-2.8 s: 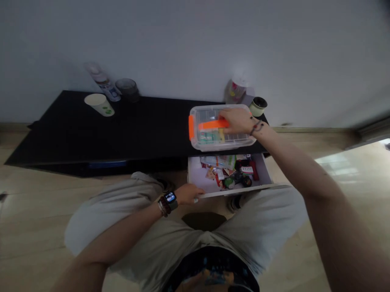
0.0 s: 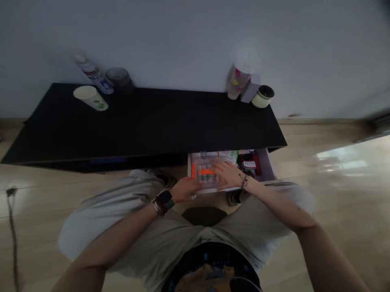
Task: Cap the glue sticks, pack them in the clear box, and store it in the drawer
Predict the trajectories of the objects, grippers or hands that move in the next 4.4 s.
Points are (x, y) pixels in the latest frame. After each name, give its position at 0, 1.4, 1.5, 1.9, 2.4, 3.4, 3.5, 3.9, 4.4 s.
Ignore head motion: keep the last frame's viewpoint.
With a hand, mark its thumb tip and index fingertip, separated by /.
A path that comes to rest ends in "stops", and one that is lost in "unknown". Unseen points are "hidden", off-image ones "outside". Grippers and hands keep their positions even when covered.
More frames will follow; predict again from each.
white drawer: (231, 171) (240, 154) stops
left hand: (199, 196)/(204, 188) (192, 157)/(199, 149) (191, 156)/(199, 149) (190, 156)/(199, 149) (193, 155)/(199, 150) (177, 106)/(176, 91) (178, 106)/(177, 92) (177, 108)/(178, 95) (177, 109)/(178, 95)
right hand: (216, 188)/(209, 169) (216, 155)/(211, 146) (215, 153)/(211, 145) (215, 151)/(211, 145) (215, 152)/(212, 145) (227, 114)/(230, 98) (227, 114)/(230, 98) (229, 113)/(232, 98) (230, 114)/(234, 97)

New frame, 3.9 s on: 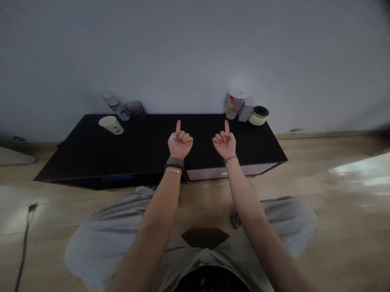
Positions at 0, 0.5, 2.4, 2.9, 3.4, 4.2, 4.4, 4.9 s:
clear plastic box with orange latches: hidden hidden hidden hidden (233, 177) (208, 145) stops
clear lid with orange handle: hidden hidden hidden hidden (232, 172) (207, 138) stops
white drawer: (230, 172) (230, 172) (230, 172) (230, 172) (231, 194) (219, 172) stops
left hand: (179, 131)/(179, 120) (178, 131)/(179, 120) (197, 212)/(202, 187) (199, 215)/(197, 188) (198, 199)/(192, 176) (187, 136)/(187, 140) (186, 139)/(186, 141) (184, 138)/(185, 141)

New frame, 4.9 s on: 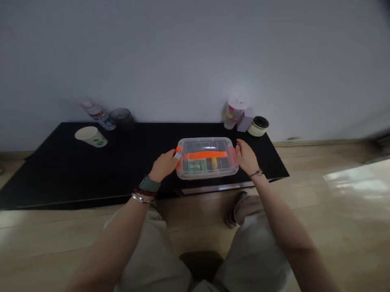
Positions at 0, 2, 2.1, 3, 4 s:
clear plastic box with orange latches: (207, 161) (183, 149) (178, 145) (159, 136) (159, 136)
clear lid with orange handle: (207, 156) (233, 143) (233, 148) (238, 150) (238, 150)
green and white glue stick: hidden (182, 148) (182, 148) hidden (193, 159)
white glue cap: hidden (179, 144) (179, 144) hidden (202, 150)
left hand: (178, 154)/(179, 156) (154, 151)/(160, 154) (149, 150)/(156, 151) (182, 174)/(190, 169) (183, 166)/(185, 158)
right hand: (234, 148)/(232, 143) (236, 140)/(240, 142) (235, 145)/(240, 146) unknown

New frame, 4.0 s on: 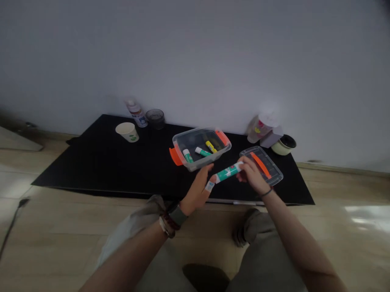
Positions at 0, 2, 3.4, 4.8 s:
green and white glue stick: (228, 172) (211, 157) (261, 171) (261, 171)
yellow glue stick: (211, 147) (211, 147) (211, 147) (204, 141)
white glue cap: (240, 165) (229, 131) stops
white glue cap: (198, 150) hidden (240, 161) (229, 146)
left hand: (215, 176)/(215, 168) (211, 163)/(208, 158) unknown

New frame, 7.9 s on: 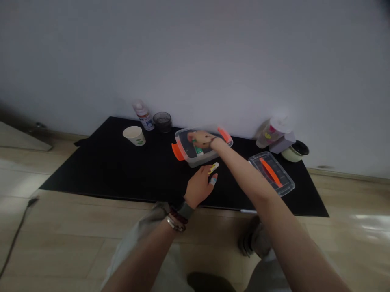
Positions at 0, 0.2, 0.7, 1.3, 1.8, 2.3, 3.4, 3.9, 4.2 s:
green and white glue stick: hidden (233, 165) (265, 213) (254, 192) (241, 177) (262, 197) stops
white glue cap: hidden (231, 150) (241, 157) (252, 164) (240, 166) (245, 165) stops
left hand: (214, 175)/(213, 168) (216, 166)/(218, 163) (248, 197)/(241, 209) (234, 189)/(231, 193) (224, 177)/(219, 172) (230, 209)/(230, 201) (212, 149)/(216, 172) (209, 161)/(212, 180) (210, 160)/(213, 180)

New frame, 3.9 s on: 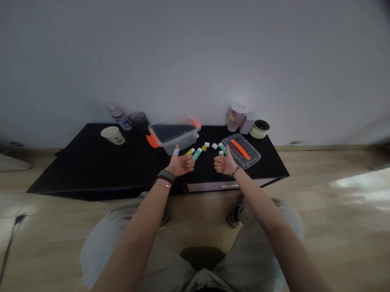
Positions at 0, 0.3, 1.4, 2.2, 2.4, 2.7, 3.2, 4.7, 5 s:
green and white glue stick: (221, 154) (221, 154) hidden (196, 161) (196, 161) (197, 162) (198, 165) (204, 163) (201, 164)
white glue cap: (214, 146) (214, 146) (214, 146) (212, 143) (211, 142) (210, 141) (204, 152) (207, 156) (206, 156)
left hand: (179, 144)/(183, 159) (179, 143)/(184, 159) (194, 155)/(193, 165) (203, 155)/(200, 161) (205, 157)/(201, 163) (205, 156)/(202, 163) (205, 157)/(203, 163) (208, 165)/(205, 166) (206, 158)/(205, 167)

